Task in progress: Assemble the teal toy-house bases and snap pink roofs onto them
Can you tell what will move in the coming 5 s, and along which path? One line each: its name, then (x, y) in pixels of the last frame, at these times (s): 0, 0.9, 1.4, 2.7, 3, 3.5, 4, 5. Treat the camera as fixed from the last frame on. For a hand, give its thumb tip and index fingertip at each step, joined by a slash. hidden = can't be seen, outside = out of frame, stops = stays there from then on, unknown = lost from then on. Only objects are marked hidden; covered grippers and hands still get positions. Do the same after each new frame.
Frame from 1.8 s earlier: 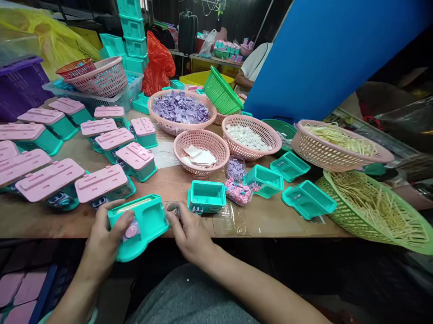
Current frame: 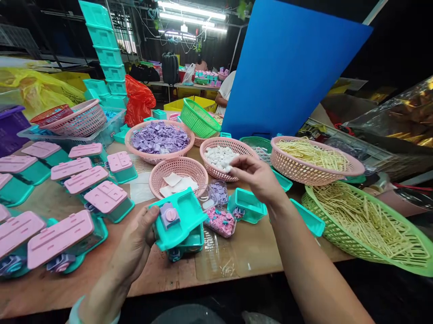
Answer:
teal toy-house base with yellow sticks: (179, 219) (142, 281) (143, 303) (121, 240) stops
teal toy-house base: (247, 206) (247, 206) (247, 206) (265, 213) (234, 222) (173, 197) (168, 219) (141, 212)
small white animal figurine: (229, 167) (159, 267) (160, 294) hidden hidden hidden hidden hidden
clear plastic window cover: hidden (163, 264) (161, 289) hidden hidden hidden hidden hidden
left hand: (160, 204)/(169, 201) (114, 261)/(133, 236) (98, 292)/(126, 238) (235, 244)/(235, 211) (233, 219)/(224, 188) (156, 184)/(168, 187) (156, 208)/(154, 198) (123, 196)/(133, 186)
right hand: (227, 168)/(227, 164) (167, 286)/(157, 263) (151, 292)/(159, 236) (279, 209)/(271, 203) (253, 213)/(246, 201) (226, 168)/(225, 167) (196, 209)/(196, 218) (158, 200)/(160, 204)

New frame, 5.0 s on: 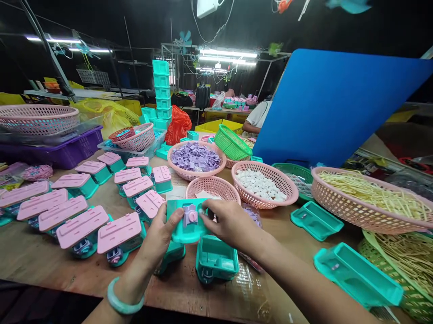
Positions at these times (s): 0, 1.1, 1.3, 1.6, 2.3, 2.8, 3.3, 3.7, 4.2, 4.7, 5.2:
teal toy-house base: (187, 221) (171, 194) (169, 197) (185, 217) (188, 242) (188, 245) (198, 265) outside outside (183, 261) (182, 259)
teal toy-house base: (357, 276) (357, 276) (357, 276) (357, 276) (357, 276) (357, 276) (357, 276) (357, 276) (357, 276) (357, 276) (273, 281)
small white animal figurine: hidden (181, 192) (181, 193) (198, 210) (204, 234) (203, 236) (216, 260) outside outside hidden hidden
clear plastic window cover: hidden hidden (202, 175) (215, 204) (220, 224) (215, 226) (216, 255) outside outside hidden hidden
left hand: (181, 205)/(182, 197) (158, 186)/(161, 185) (158, 189)/(160, 186) (172, 206)/(175, 200) (174, 227)/(177, 213) (177, 235)/(175, 221) (182, 249)/(187, 234) outside/(208, 300) outside/(192, 290) (177, 287)/(166, 249) outside/(258, 253)
right hand: (203, 214)/(204, 217) (200, 160)/(201, 160) (202, 170)/(202, 172) (214, 196)/(213, 198) (219, 216)/(217, 220) (218, 222)/(213, 223) (219, 259)/(216, 220) outside/(220, 292) outside/(214, 292) (274, 248)/(281, 230) (322, 296)/(300, 273)

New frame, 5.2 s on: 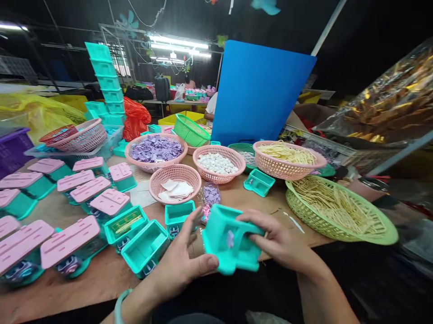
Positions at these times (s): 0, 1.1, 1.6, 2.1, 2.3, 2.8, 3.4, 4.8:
teal toy-house base: (231, 239) (137, 212) (208, 220) (211, 237) (215, 249) (204, 257) (205, 256) (206, 268)
small white animal figurine: hidden hidden hidden (227, 166) (231, 227) (220, 249) (221, 249) (218, 267)
clear plastic window cover: hidden hidden (241, 207) (241, 207) (241, 207) (239, 225) (236, 248) (218, 264)
left hand: (212, 260)/(204, 216) (119, 196)/(127, 191) (194, 198)/(199, 199) (200, 206)/(202, 207) (208, 223)/(211, 223) (200, 238)/(199, 235) (207, 243)/(198, 237) (212, 267)/(189, 230)
right hand: (249, 231)/(236, 222) (194, 159)/(195, 156) (223, 173)/(221, 174) (224, 170)/(223, 167) (240, 232)/(230, 231) (249, 247)/(237, 223) (238, 238)/(235, 245) (217, 251)/(212, 238)

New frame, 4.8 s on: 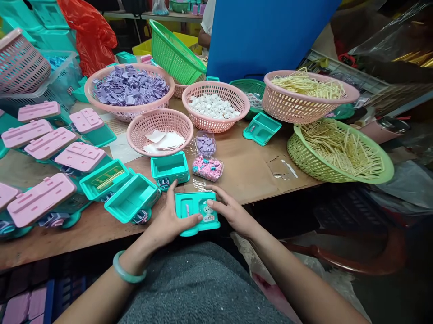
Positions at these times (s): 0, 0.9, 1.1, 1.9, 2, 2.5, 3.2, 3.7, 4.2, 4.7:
teal toy-house base: (197, 212) (206, 194) (210, 184) (200, 167) (200, 167) (200, 167) (216, 174) (218, 188) stops
clear tub of pink parts: (208, 167) (216, 167) (236, 162) (236, 158) stops
small white animal figurine: (208, 212) hidden hidden hidden hidden hidden hidden (234, 184) stops
clear plastic window cover: (208, 211) hidden hidden hidden hidden hidden hidden (235, 184) hidden hidden
purple plastic door piece: hidden hidden hidden hidden hidden (128, 75) (248, 179) (247, 177) (226, 191) (225, 193)
left hand: (201, 213)/(178, 182) (194, 207)/(196, 185) (194, 198)/(199, 176) (118, 108)/(114, 103) (115, 104)/(112, 101) (121, 67)/(137, 82) (207, 189)/(211, 166) (214, 175)/(206, 172) (221, 178)/(208, 172) (216, 181)/(206, 174)
right hand: (207, 200)/(203, 188) (218, 176)/(221, 154) (236, 171)/(238, 150) (149, 101)/(148, 101) (146, 99)/(148, 98) (129, 75)/(137, 82) (245, 185)/(247, 174) (243, 185)/(243, 175) (224, 195)/(228, 190) (222, 199)/(225, 195)

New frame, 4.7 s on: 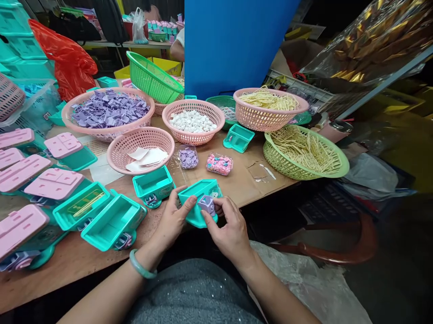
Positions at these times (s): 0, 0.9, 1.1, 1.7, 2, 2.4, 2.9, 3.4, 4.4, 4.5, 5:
teal toy-house base: (200, 202) (197, 205) (199, 205) (201, 206) (202, 208) (202, 207) (203, 207) (203, 205) (207, 211) stops
small white animal figurine: (215, 194) (210, 198) (211, 198) (215, 202) (217, 205) (217, 207) hidden hidden hidden hidden hidden
clear plastic window cover: hidden (210, 196) (211, 197) (215, 201) (216, 204) (217, 206) (218, 209) hidden hidden hidden hidden
purple plastic door piece: (207, 204) (219, 198) (207, 206) (209, 213) (209, 217) (205, 219) (208, 224) (209, 225) (213, 232) stops
left hand: (197, 194)/(190, 187) (187, 196)/(185, 191) (190, 198)/(186, 192) (197, 206)/(190, 194) (199, 210)/(192, 194) (198, 210)/(192, 193) (202, 220)/(191, 197) (204, 224)/(192, 196) (205, 234)/(197, 199) (205, 235)/(197, 199) (210, 240)/(194, 198)
right hand: (205, 212)/(208, 206) (220, 203)/(219, 194) (205, 214)/(206, 204) (205, 218)/(209, 209) (205, 221)/(208, 211) (199, 228)/(205, 215) (204, 231)/(209, 224) (206, 231)/(209, 223) (209, 234)/(209, 228) (210, 234)/(208, 227) (209, 236)/(208, 232)

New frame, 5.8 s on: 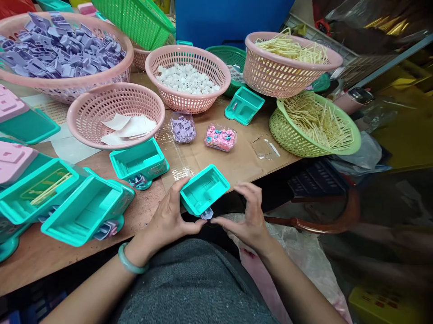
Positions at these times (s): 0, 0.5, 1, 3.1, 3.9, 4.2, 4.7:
teal toy-house base: (205, 191) (207, 193) (208, 194) (189, 185) (198, 182) stops
purple plastic door piece: (207, 214) (208, 215) (208, 215) hidden (201, 204) (200, 201) (199, 200)
left hand: (205, 219)/(193, 177) (203, 220)/(191, 178) (204, 220)/(190, 178) (178, 229)/(143, 162) (195, 209)/(181, 167) stops
right hand: (211, 217)/(224, 189) (212, 216)/(209, 191) (213, 213)/(207, 204) (216, 47)/(214, 64) (201, 204)/(194, 197) (201, 200)/(192, 194) (199, 203)/(191, 195)

